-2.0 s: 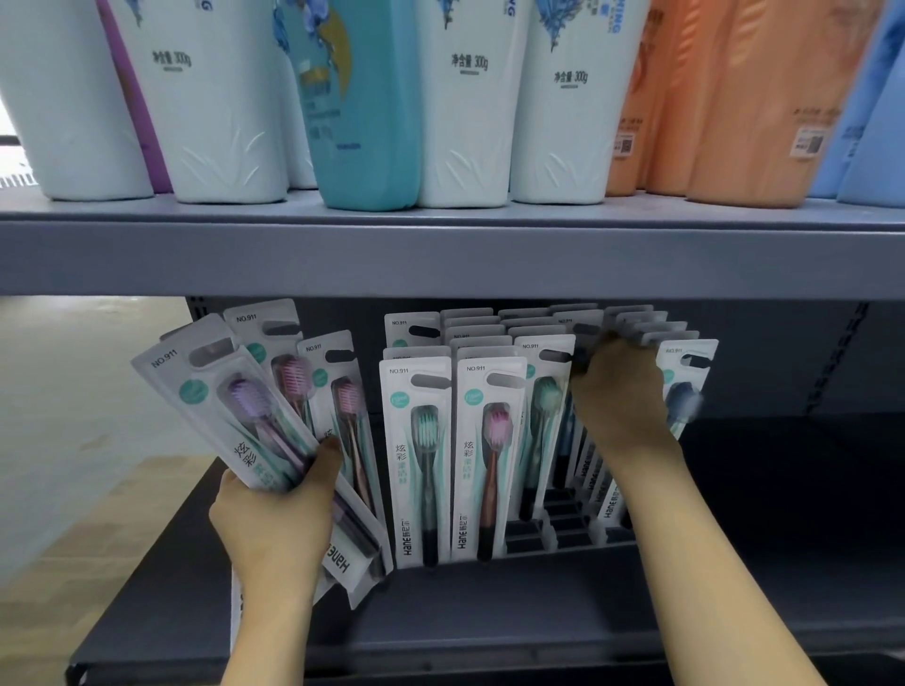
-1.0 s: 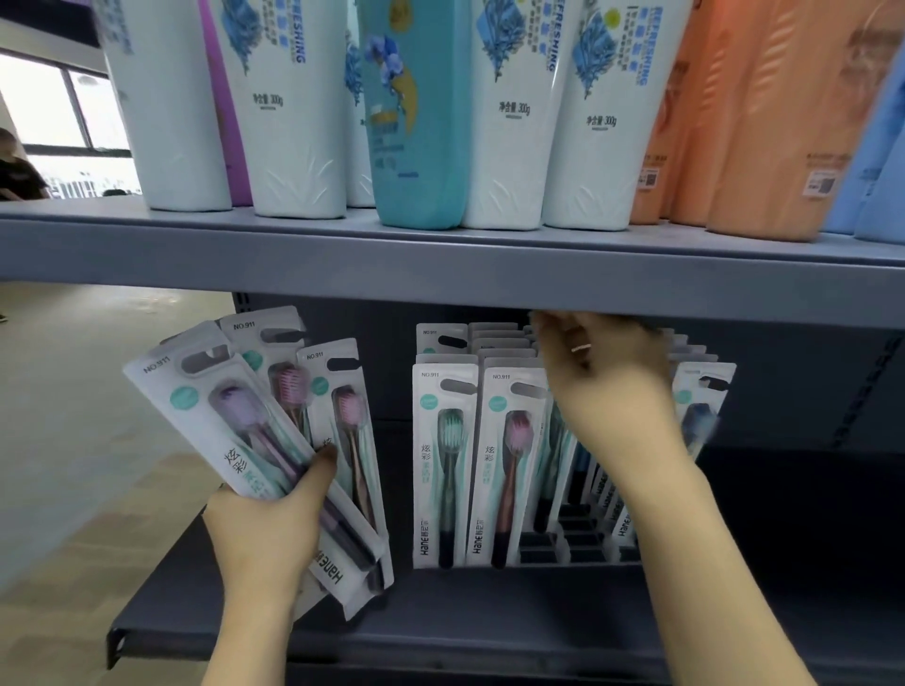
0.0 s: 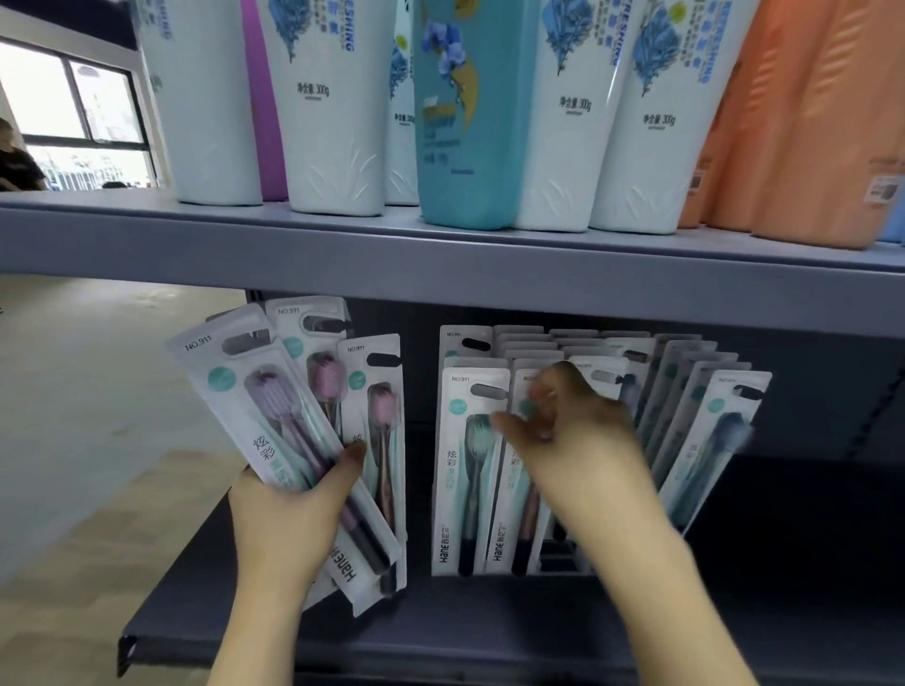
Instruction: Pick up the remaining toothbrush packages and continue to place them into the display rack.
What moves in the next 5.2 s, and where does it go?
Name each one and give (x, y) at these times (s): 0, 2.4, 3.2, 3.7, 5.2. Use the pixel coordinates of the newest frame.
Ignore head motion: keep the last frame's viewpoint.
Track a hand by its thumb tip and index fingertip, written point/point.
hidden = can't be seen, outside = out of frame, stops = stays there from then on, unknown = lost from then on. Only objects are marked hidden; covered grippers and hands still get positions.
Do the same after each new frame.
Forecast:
bunch of toothbrush packages: (300, 446) (323, 425) (340, 421) (335, 427) (342, 421)
green toothbrush package: (470, 471) (470, 471) (470, 471) (468, 471) (471, 431)
white toothbrush package: (475, 362) (465, 354) (464, 350) (455, 353) hidden
pink toothbrush package: (380, 453) (390, 430) (407, 430) (409, 440) (414, 434)
left hand: (361, 441)/(340, 448) (371, 420)/(363, 427) (386, 416)/(376, 431) (391, 426)/(380, 429) (394, 416)/(382, 416)
right hand: (493, 402)/(520, 391) (463, 326)/(468, 334) (460, 341)/(469, 350) (454, 389)/(465, 371) (459, 346)/(462, 345)

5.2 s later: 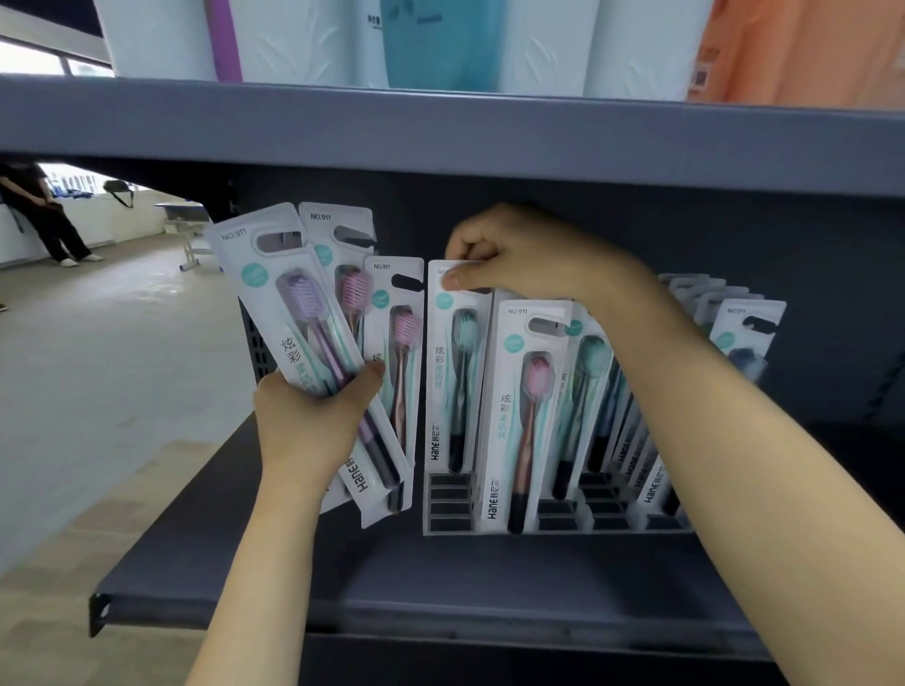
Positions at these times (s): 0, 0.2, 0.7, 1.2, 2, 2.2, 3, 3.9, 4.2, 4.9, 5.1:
bunch of toothbrush packages: (320, 359) (321, 358) (320, 360) (289, 372) (310, 403) (309, 405) (291, 397) (285, 406) (262, 409) (270, 398) (273, 393)
green toothbrush package: (581, 400) (581, 400) (581, 400) (581, 400) (581, 400) (581, 400) (637, 350) (507, 418) (450, 398) (441, 383) (437, 381)
pink toothbrush package: (397, 375) (399, 374) (397, 375) (381, 397) (385, 426) (389, 424) (391, 418) (380, 427) (359, 426) (362, 416) (363, 411)
left hand: (377, 357)/(362, 353) (380, 359)/(364, 349) (377, 359)/(362, 355) (352, 372)/(334, 353) (353, 412)/(357, 361) (365, 406)/(355, 359) (367, 402)/(339, 363) (360, 411)/(336, 394) (340, 408)/(315, 402) (342, 398)/(317, 380) (342, 392)/(318, 375)
right hand: (446, 283)/(450, 282) (444, 282)/(451, 282) (444, 298)/(449, 295) (438, 301)/(460, 299) (603, 305)/(615, 300) (593, 432)/(600, 430) (592, 429)/(618, 450) (491, 361)/(514, 350) (437, 362)/(456, 348) (440, 345)/(442, 251) (436, 340)/(433, 260)

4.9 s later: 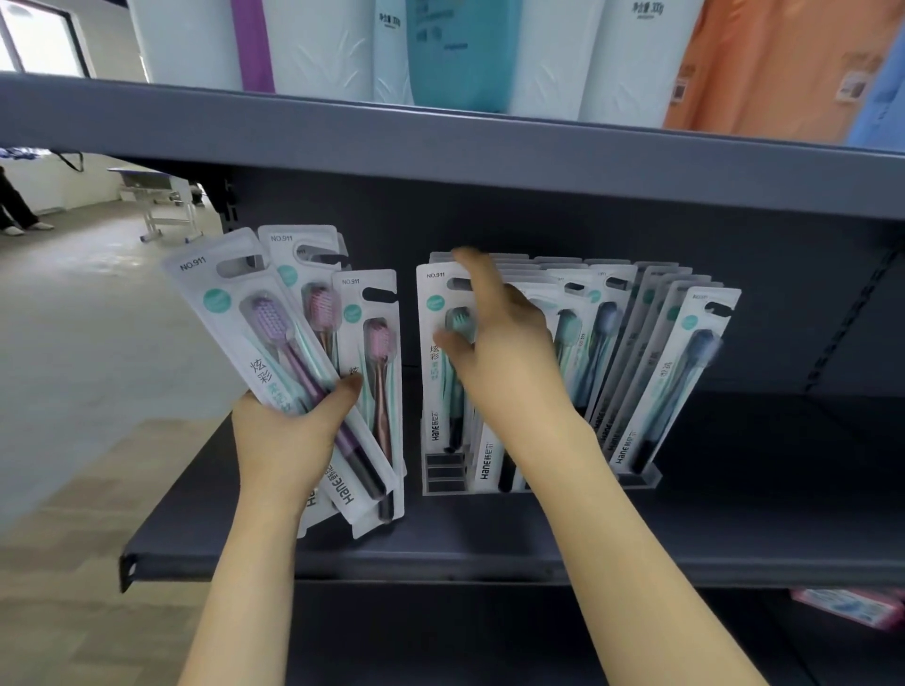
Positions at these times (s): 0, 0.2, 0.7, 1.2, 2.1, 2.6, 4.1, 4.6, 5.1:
bunch of toothbrush packages: (294, 373) (296, 369) (297, 366) (302, 369) (330, 370) (329, 370) (321, 370) (305, 375) (295, 375)
green toothbrush package: (567, 354) (567, 354) (567, 354) (567, 354) (567, 354) (567, 354) (565, 403) (458, 346) (457, 367)
pink toothbrush package: (376, 389) (377, 385) (376, 381) (381, 383) (403, 383) (399, 383) (396, 381) (383, 384) (374, 383)
left hand: (356, 373)/(337, 357) (356, 368)/(338, 353) (358, 368)/(337, 354) (361, 368)/(343, 357) (383, 368)/(367, 356) (380, 370)/(366, 365) (379, 366)/(361, 362) (365, 370)/(350, 371) (356, 372)/(338, 364)
right hand: (446, 325)/(449, 241) (442, 321)/(439, 248) (442, 324)/(441, 261) (463, 342)/(451, 253) (453, 277)/(467, 213) (580, 302)/(591, 277) (569, 275)/(573, 269) (445, 250)/(448, 247) (445, 275)/(449, 276)

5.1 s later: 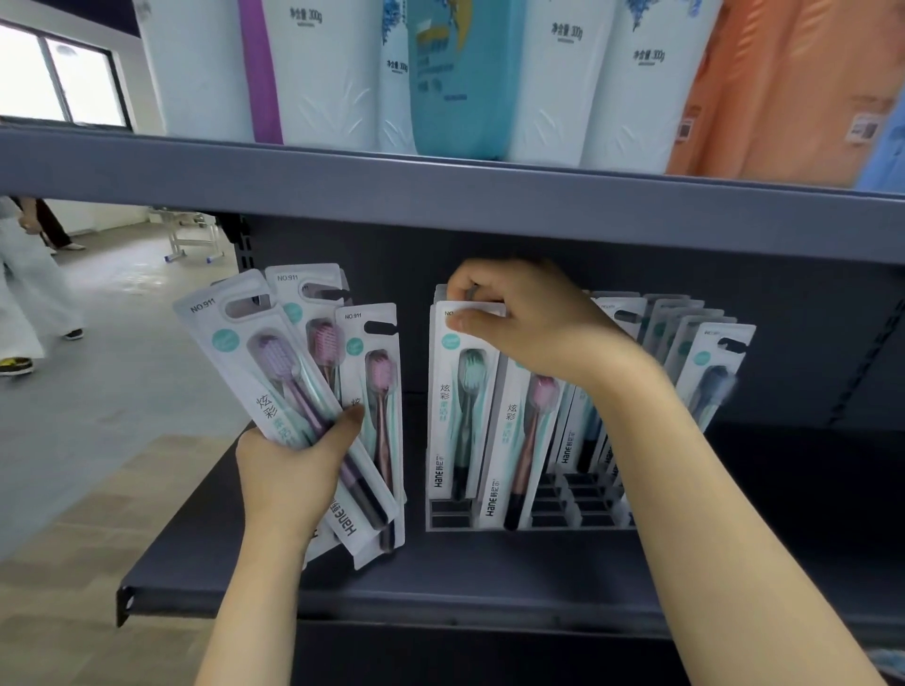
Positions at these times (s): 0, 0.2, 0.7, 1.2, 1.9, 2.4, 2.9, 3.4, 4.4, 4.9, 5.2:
bunch of toothbrush packages: (297, 410) (302, 409) (301, 401) (297, 401) (297, 385) (338, 391) (360, 388) (368, 387) (371, 388) stops
pink toothbrush package: hidden hidden hidden (566, 354) (570, 380) (571, 380) (595, 363) (603, 366) (589, 365) stops
pink toothbrush package: (376, 419) (380, 419) (380, 413) (382, 411) (391, 396) (430, 398) (449, 394) (456, 393) stops
left hand: (359, 407)/(340, 400) (364, 405)/(344, 404) (363, 399)/(345, 388) (365, 402)/(346, 386) (371, 383)/(353, 376) (409, 386)/(396, 377) (428, 381)/(418, 371) (433, 377)/(424, 371) stops
right hand: (448, 311)/(453, 313) (444, 312)/(450, 312) (447, 318)/(455, 313) (578, 261)/(560, 262) (566, 306)/(569, 299) (566, 304)/(568, 298) (600, 252)/(618, 278) (611, 250)/(644, 278) (586, 280)/(585, 293) (601, 288)/(597, 292) unknown

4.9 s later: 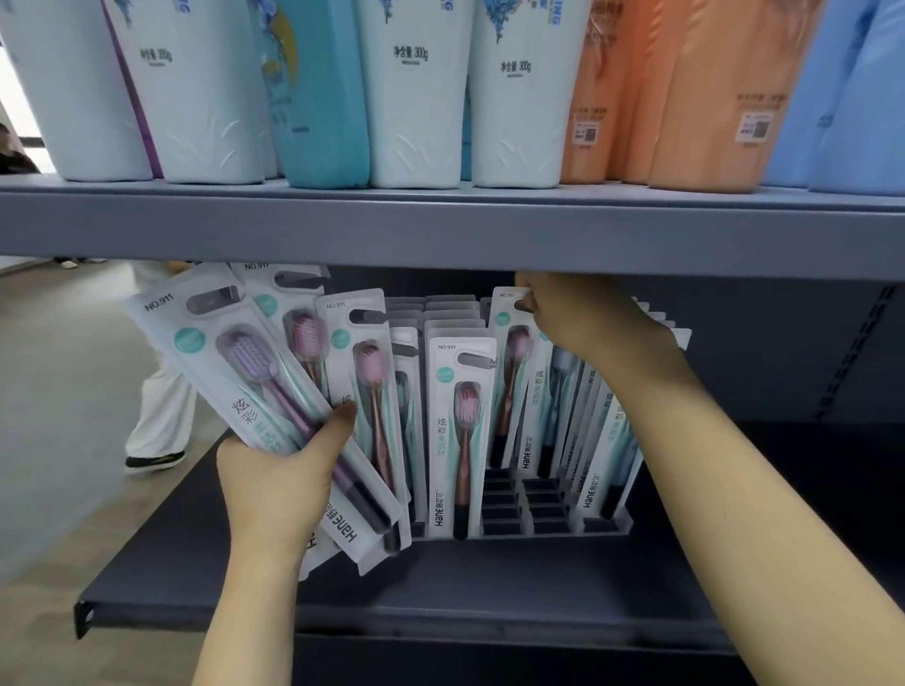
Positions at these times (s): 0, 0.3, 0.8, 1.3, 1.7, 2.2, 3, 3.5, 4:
bunch of toothbrush packages: (279, 413) (282, 414) (287, 415) (294, 448) (286, 443) (286, 430) stops
pink toothbrush package: (369, 417) (374, 418) (383, 420) (378, 465) (379, 458) (452, 417) (542, 384) (522, 393) (522, 394)
pink toothbrush package: hidden hidden hidden hidden hidden (373, 401) (380, 416) stops

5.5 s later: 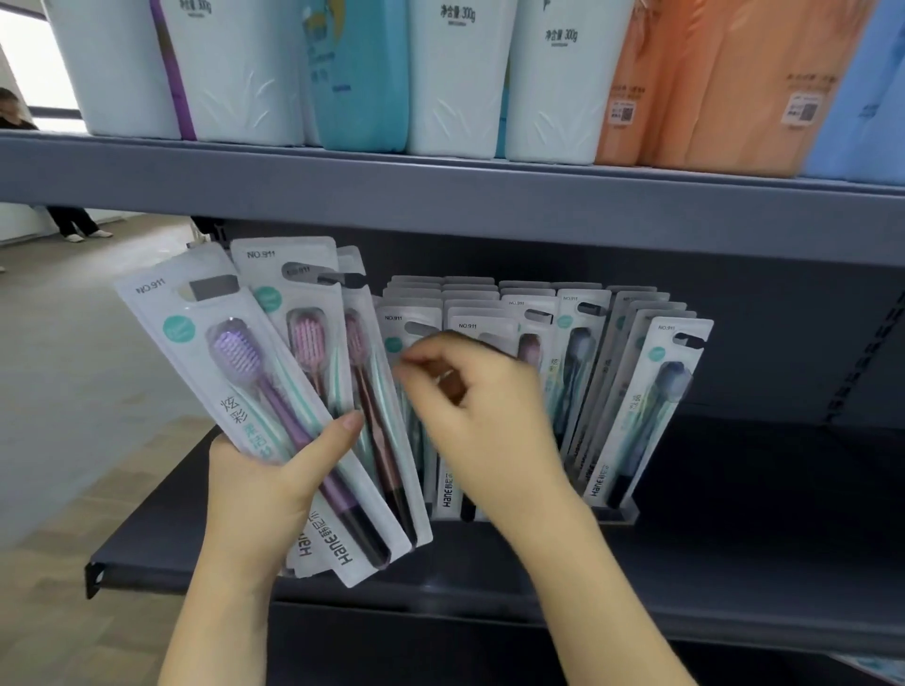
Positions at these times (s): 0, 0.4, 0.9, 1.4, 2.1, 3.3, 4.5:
bunch of toothbrush packages: (271, 413) (266, 426) (245, 414) (264, 415) (246, 416) (245, 416) (239, 412)
pink toothbrush package: (382, 410) (373, 424) (506, 415) (575, 387) (566, 391) (536, 398) (532, 392)
left hand: (356, 416)/(343, 387) (355, 439)/(341, 386) (336, 421)/(310, 393) (352, 417)/(328, 403) (335, 418)/(311, 402) (335, 420)/(307, 407) (328, 415)/(301, 406)
right hand: (402, 363)/(388, 361) (358, 382)/(336, 300) (521, 350)/(525, 320) (613, 350)/(628, 343) (600, 355)/(605, 373) (544, 362)/(554, 373) (544, 347)/(552, 367)

